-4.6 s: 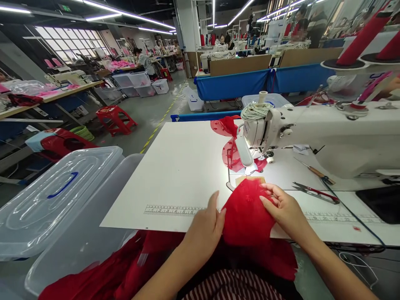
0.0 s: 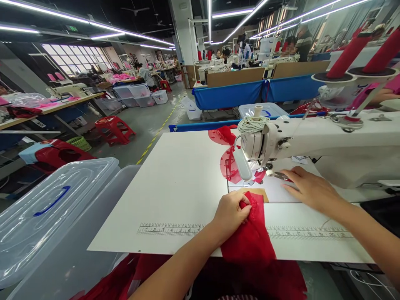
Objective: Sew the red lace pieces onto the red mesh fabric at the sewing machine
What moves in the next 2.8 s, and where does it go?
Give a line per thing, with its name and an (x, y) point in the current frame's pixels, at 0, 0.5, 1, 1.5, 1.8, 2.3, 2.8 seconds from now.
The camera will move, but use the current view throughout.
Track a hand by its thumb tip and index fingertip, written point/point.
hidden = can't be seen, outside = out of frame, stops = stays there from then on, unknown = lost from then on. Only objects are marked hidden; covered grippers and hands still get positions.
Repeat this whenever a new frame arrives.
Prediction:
red lace and mesh fabric piece: (249, 231) (250, 231) (248, 231) (257, 225) (259, 222) (258, 219) (262, 220)
red and black thread snips: (283, 177) (298, 184) stops
left hand: (247, 207)/(247, 211) (245, 207)/(239, 208) (248, 195)/(247, 201) (244, 188)/(242, 189) (242, 184)/(243, 188) (240, 190)/(239, 192) (244, 192)/(248, 184)
right hand: (286, 182)/(281, 177) (256, 199)/(257, 199) (256, 202)/(251, 202) (259, 195)/(247, 194) (257, 195)/(245, 191) (261, 196)/(245, 190) (265, 197)/(247, 188)

